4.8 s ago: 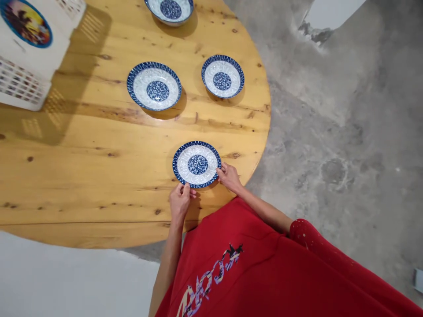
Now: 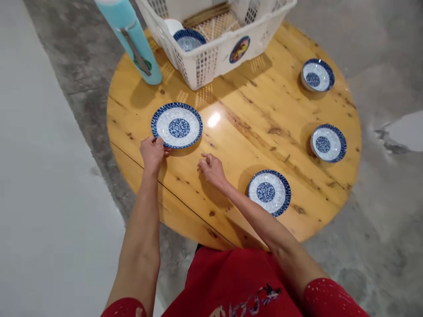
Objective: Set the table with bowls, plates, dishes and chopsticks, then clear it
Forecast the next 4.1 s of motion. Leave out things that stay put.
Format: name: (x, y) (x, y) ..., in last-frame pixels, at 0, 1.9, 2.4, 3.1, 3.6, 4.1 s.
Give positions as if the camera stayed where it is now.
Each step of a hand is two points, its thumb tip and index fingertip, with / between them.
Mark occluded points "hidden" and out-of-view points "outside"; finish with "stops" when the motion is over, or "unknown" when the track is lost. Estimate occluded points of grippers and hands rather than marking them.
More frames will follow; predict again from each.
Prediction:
blue and white patterned plate: (177, 126) (181, 142) (180, 138) stops
left hand: (161, 139)/(164, 141) (171, 155)/(170, 156) (160, 165)/(166, 167) (172, 192)/(176, 191) (270, 244)/(265, 240) (346, 274)/(341, 275)
right hand: (199, 160)/(198, 156) (206, 206)/(202, 199) (217, 219)/(213, 211) (218, 227)/(211, 220) (299, 256)/(288, 245) (355, 286)/(341, 275)

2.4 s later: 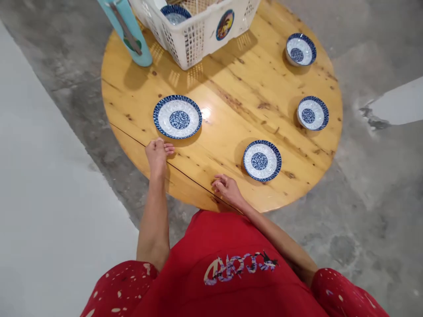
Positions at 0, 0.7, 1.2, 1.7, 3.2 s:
left hand: (160, 139)/(165, 142) (174, 162)/(177, 162) (264, 199)/(260, 198) (328, 218)/(324, 221) (325, 120)/(319, 127)
right hand: (217, 184)/(213, 179) (218, 191)/(211, 187) (290, 210)/(280, 204) (338, 233)/(327, 228) (389, 147)/(377, 149)

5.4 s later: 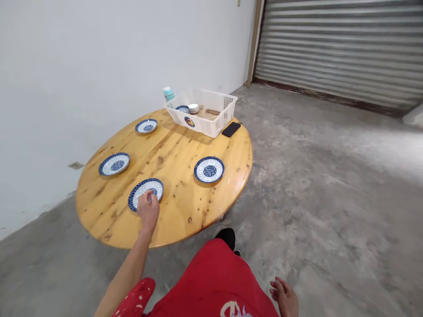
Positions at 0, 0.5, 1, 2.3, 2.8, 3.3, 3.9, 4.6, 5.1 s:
blue and white patterned bowl: (182, 109) (182, 109) (182, 109) (181, 108) (181, 110) (178, 93) (160, 140) (159, 145) (161, 145)
left hand: (152, 196)/(152, 192) (190, 174)/(189, 173) (197, 153)/(197, 153) (182, 109)/(182, 113) (182, 113)/(180, 115) (173, 100)/(183, 103) (162, 142)/(161, 144) (155, 146)/(159, 150) (145, 184)/(147, 184)

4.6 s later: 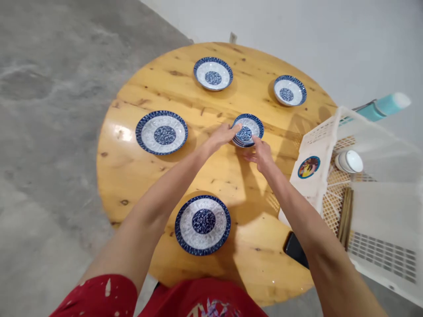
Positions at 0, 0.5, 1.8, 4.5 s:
blue and white patterned bowl: (248, 129) (246, 133) (246, 133) (258, 140)
left hand: (242, 125)/(238, 132) (139, 141)/(149, 141) outside (251, 119)/(249, 124)
right hand: (252, 139)/(253, 141) (227, 254)/(231, 241) outside (261, 163)/(251, 165)

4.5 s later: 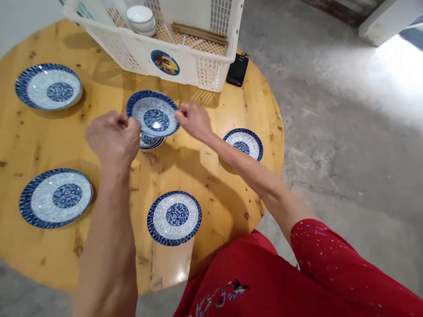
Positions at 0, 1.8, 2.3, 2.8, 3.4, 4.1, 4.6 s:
blue and white patterned bowl: (154, 114) (244, 150) stops
blue and white patterned bowl: (151, 140) (151, 140) (141, 134) (131, 140) (178, 222) (178, 220) (177, 219)
left hand: (132, 123)/(136, 127) (180, 132)/(183, 138) (131, 141)/(134, 147) (110, 152)/(123, 162) (164, 236)/(170, 244) (164, 235)/(169, 240) (156, 245)/(162, 248)
right hand: (180, 108)/(183, 119) (258, 133)/(262, 142) (159, 126)/(169, 134) (160, 134)/(166, 142) (191, 216)/(203, 218) (189, 215)/(200, 218) (195, 221)/(211, 225)

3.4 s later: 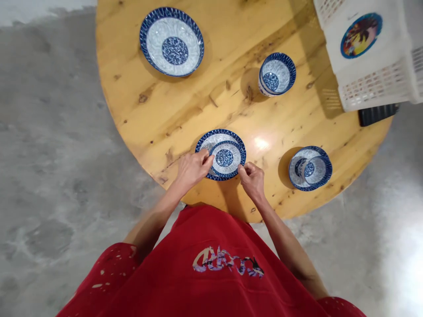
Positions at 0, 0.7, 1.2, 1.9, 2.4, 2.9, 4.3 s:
left hand: (211, 157)/(206, 166) (208, 155)/(203, 162) (201, 155)/(196, 161) (179, 222)/(179, 226) (160, 245)/(164, 245) unknown
right hand: (240, 166)/(246, 177) (236, 164)/(241, 174) (245, 172)/(247, 187) (230, 232)/(229, 239) (211, 246)/(209, 248) (109, 206)/(114, 213) (274, 89)/(264, 95)

